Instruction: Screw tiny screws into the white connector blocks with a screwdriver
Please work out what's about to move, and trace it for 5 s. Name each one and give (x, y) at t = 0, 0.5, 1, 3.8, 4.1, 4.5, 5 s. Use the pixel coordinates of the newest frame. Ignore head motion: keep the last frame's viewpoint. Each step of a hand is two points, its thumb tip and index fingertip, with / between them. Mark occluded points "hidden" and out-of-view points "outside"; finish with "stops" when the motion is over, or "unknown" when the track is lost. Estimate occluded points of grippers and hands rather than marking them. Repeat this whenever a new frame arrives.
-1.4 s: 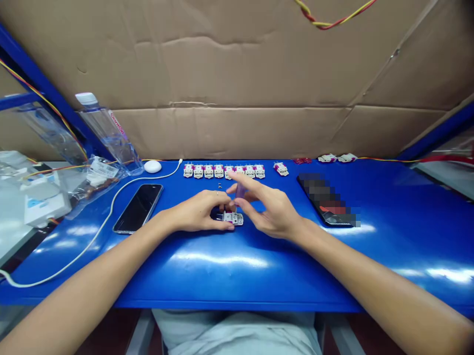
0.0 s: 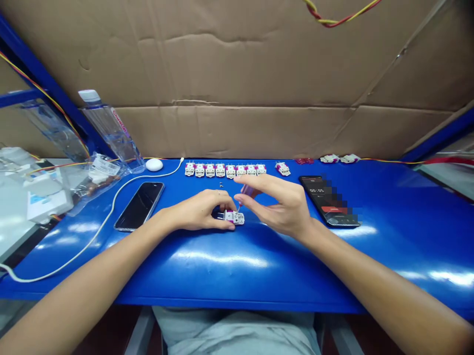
small purple-handled screwdriver: (243, 193) (242, 192) (241, 194) hidden (317, 174) (250, 179) (239, 184)
left hand: (236, 229)/(238, 217) (235, 230)/(234, 217) (236, 230)/(239, 217) (236, 231)/(235, 220) (236, 229)/(237, 218) (225, 227)/(225, 216) (225, 228)/(225, 216)

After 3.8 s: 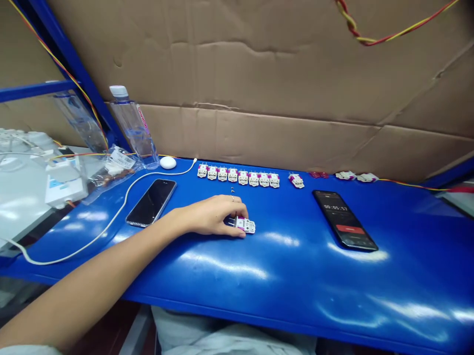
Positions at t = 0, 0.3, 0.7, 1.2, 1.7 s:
small purple-handled screwdriver: hidden (358, 193) (268, 187) (254, 190) (257, 190)
left hand: (246, 238)/(245, 226) (246, 235)/(248, 224) (235, 232)/(235, 221) stops

